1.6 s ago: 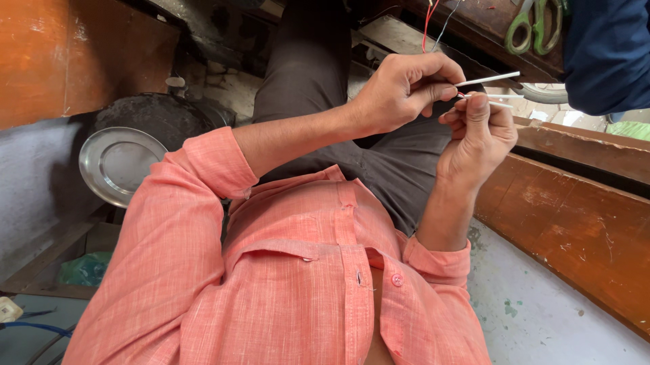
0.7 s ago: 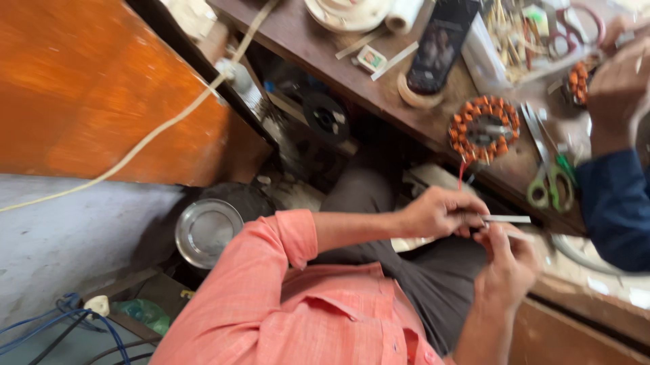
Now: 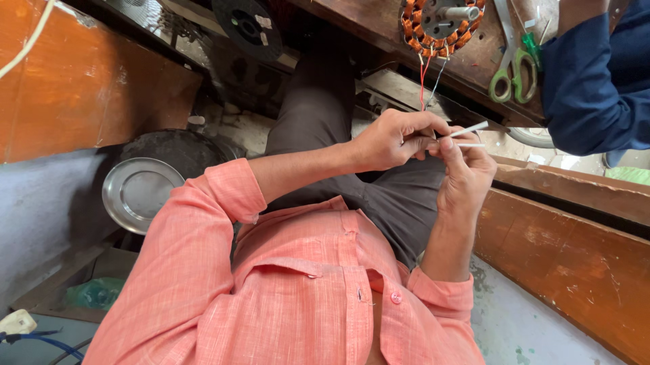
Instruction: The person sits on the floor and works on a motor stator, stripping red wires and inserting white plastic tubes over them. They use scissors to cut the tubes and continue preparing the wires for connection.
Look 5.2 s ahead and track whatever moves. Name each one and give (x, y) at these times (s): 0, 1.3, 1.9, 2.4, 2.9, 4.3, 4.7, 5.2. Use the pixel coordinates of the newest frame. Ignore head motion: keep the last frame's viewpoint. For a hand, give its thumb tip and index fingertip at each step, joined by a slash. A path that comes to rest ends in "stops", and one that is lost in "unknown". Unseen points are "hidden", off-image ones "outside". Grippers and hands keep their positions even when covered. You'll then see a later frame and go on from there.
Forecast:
white plastic sleeve tube: (467, 130) (463, 148) (493, 130) (477, 123) (480, 121) (499, 117) (495, 110) (504, 116)
white plastic sleeve tube: (469, 145) (469, 154) (499, 139) (490, 135) (490, 130) (506, 125) (503, 119) (508, 123)
red lead wire: (421, 86) (421, 90) (421, 71) (417, 71) (418, 70) (424, 68) stops
left hand: (430, 141)/(444, 130) (431, 145)/(444, 136) (447, 131)/(446, 126) (446, 126)/(440, 124) (451, 125)/(448, 124) (458, 120)/(453, 112) (459, 111)/(455, 106) (464, 106)/(468, 112)
right hand: (446, 139)/(447, 136) (455, 148)/(457, 136) (477, 125)/(477, 125) (467, 119)/(465, 118) (481, 126)/(476, 126) (480, 109)/(483, 110) (484, 104)/(484, 104) (491, 110)/(485, 108)

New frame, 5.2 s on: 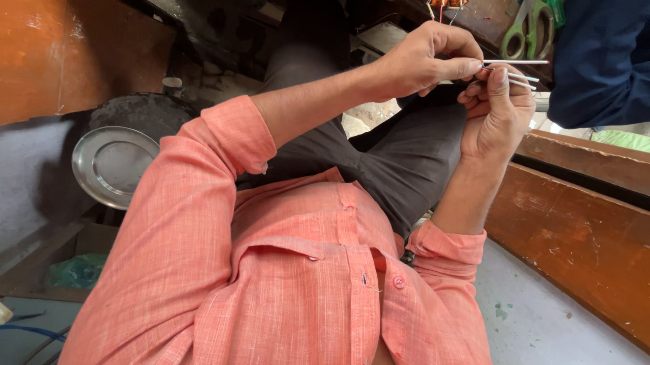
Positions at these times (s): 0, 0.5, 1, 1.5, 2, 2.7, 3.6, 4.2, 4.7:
white plastic sleeve tube: (516, 77) (527, 90) (511, 87) (469, 50) (452, 26) (451, 36) (463, 48) (483, 69) (494, 74)
white plastic sleeve tube: (520, 84) (540, 97) (530, 101) (475, 74) (454, 57) (454, 65) (468, 76) (489, 74) (502, 79)
white plastic sleeve tube: (516, 62) (538, 76) (534, 89) (471, 78) (460, 49) (457, 56) (463, 65) (487, 72) (499, 76)
red lead wire: (437, 16) (440, 41) (432, 47) (410, 23) (407, 6) (406, 11) (433, 57) (447, 76) (452, 77)
red lead wire: (442, 14) (446, 37) (438, 43) (415, 23) hidden hidden (440, 64) (450, 79) (455, 79)
left hand: (476, 65)/(479, 71) (479, 95)/(488, 89) (468, 99)/(475, 94) (435, 68)/(440, 66) (430, 48)/(434, 46) (423, 55)/(430, 57) (433, 66)/(437, 62) (446, 84)/(450, 77) (445, 81)/(448, 73)
right hand: (503, 69)/(496, 67) (520, 90)/(509, 93) (500, 95)/(505, 86) (461, 66)/(457, 66) (443, 36)/(437, 37) (444, 46)/(443, 44) (457, 69)/(456, 59) (467, 65)/(461, 61) (487, 66)/(483, 62)

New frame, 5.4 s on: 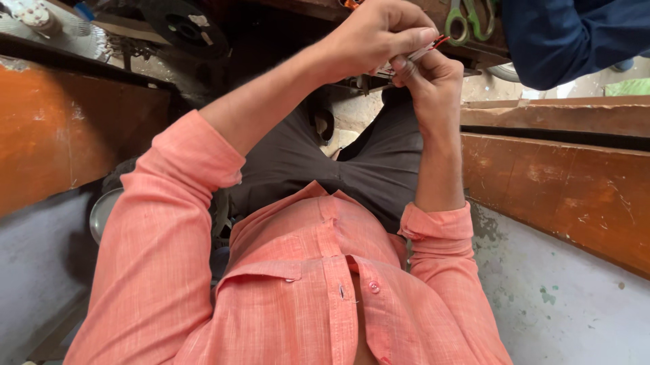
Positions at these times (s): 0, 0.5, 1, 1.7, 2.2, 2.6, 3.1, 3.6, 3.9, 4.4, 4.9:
white plastic sleeve tube: (418, 53) (409, 57) hidden hidden (378, 26) (373, 38) (379, 28) (374, 38) stops
white plastic sleeve tube: (422, 55) hidden hidden hidden (380, 32) (374, 49) (381, 31) (378, 28) (369, 23) stops
white plastic sleeve tube: hidden hidden hidden hidden (386, 24) (382, 35) (386, 29) (379, 33) (371, 22) stops
red lead wire: (439, 42) (434, 39) (420, 52) (401, 70) (386, 84) (373, 90) (377, 84) (372, 88) (362, 109) (366, 113) (368, 114)
red lead wire: (442, 43) (437, 39) (423, 53) (402, 72) (387, 88) (373, 96) (376, 90) (363, 63) (355, 46) stops
left hand: (429, 34)/(433, 36) (430, 34)/(427, 36) (429, 44)/(432, 32) (400, 86)/(414, 84) (381, 127)/(399, 123) (372, 134)/(381, 130) (372, 133)/(366, 87) (376, 59)/(380, 59) (369, 62)/(379, 71) (378, 62)/(369, 77) (381, 58)/(365, 75)
right hand: (397, 58)/(395, 60) (391, 61)/(392, 62) (390, 56)/(392, 63) (389, 60)/(397, 45) (372, 48)/(383, 31) (388, 51)/(391, 37) (385, 43)/(387, 42) (366, 83)/(382, 60) (360, 99)/(366, 80) (364, 98)/(361, 90) (366, 98)/(363, 92)

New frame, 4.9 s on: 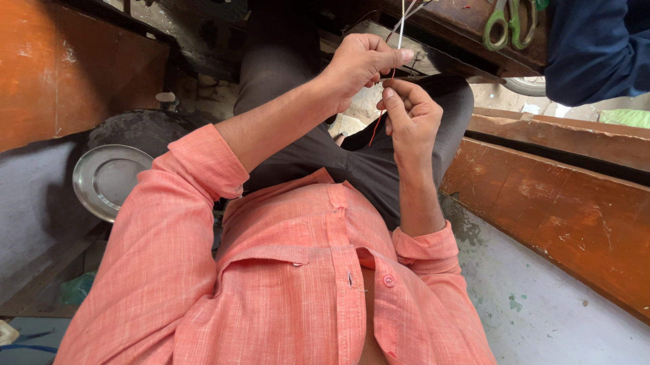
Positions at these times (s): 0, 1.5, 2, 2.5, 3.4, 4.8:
white plastic sleeve tube: (401, 27) (394, 21) (394, 20) (391, 24) (384, 20) (384, 20)
white plastic sleeve tube: (408, 10) (408, 10) (408, 10) (410, 11) (416, 24) (417, 25)
red lead wire: (384, 105) (386, 92) (384, 52) (373, 50) (326, 72) (326, 72)
red lead wire: (389, 34) hidden hidden hidden (407, 97) (406, 93)
left hand: (409, 50)/(389, 65) (400, 32)/(397, 52) (389, 35)/(383, 39) (400, 86)/(404, 72) (424, 38)/(414, 52) (392, 43)/(408, 59)
right hand: (387, 90)/(384, 83) (385, 90)/(383, 81) (409, 74)/(402, 70) (393, 22)/(401, 21) (410, 76)/(400, 79) (426, 81)/(398, 83)

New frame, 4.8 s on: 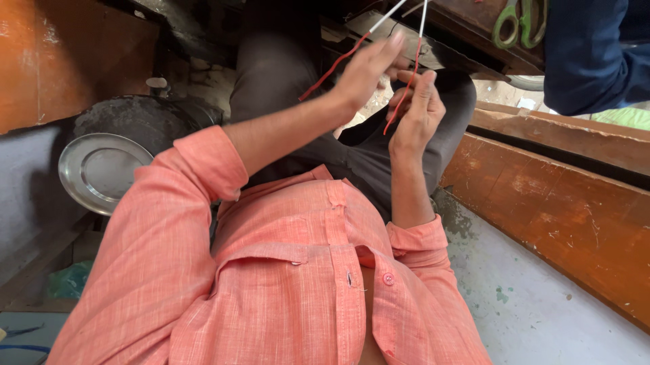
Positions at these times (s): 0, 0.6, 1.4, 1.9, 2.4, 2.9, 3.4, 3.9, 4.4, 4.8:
white plastic sleeve tube: (422, 18) (422, 4) stops
left hand: (394, 35)/(409, 52) (391, 72)/(385, 92) (393, 75)/(385, 98) (394, 75)/(387, 98) (393, 74)/(386, 96) (392, 74)/(385, 97) (392, 74)/(385, 97) (394, 71)/(381, 96) stops
right hand: (427, 76)/(399, 76) (363, 87)/(358, 95) (365, 91)/(359, 95) (365, 92)/(360, 96) (364, 90)/(358, 93) (364, 90)/(357, 95) (363, 88)/(356, 94) (361, 85)/(354, 90) stops

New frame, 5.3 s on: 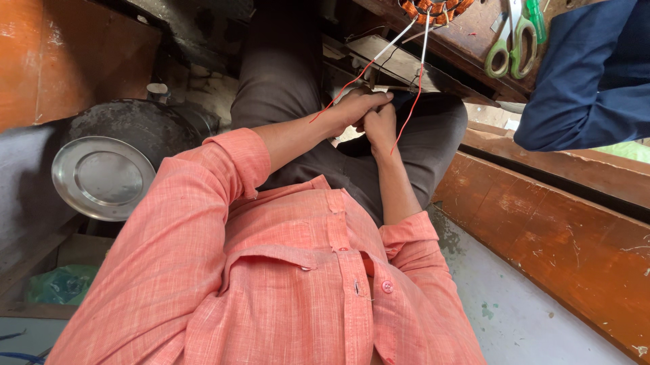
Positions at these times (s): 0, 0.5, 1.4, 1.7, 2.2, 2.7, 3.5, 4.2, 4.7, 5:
white plastic sleeve tube: (426, 40) (426, 40) (426, 40) (426, 40) (426, 40) (426, 40) (426, 40) (426, 40) (426, 40) (441, 25)
red lead wire: (411, 111) (411, 111) (411, 111) (411, 111) (411, 111) (411, 111) (411, 111) (411, 111) (411, 111) (459, 88)
left hand: (396, 91)/(381, 114) (395, 92)/(383, 113) (393, 92)/(379, 113) (394, 93)/(380, 113) (394, 92)/(380, 114) (395, 92)/(381, 113) (395, 90)/(382, 112) (415, 86)/(423, 43) (438, 44)/(440, 25) (442, 40)/(444, 26)
right hand: (364, 99)/(356, 103) (365, 98)/(356, 104) (366, 99)/(357, 106) (365, 100)/(356, 106) (365, 100)/(357, 106) (365, 101)/(357, 106) (367, 100)/(358, 102) (461, 29)/(463, 11) (455, 32)/(461, 29) (456, 31)/(452, 38)

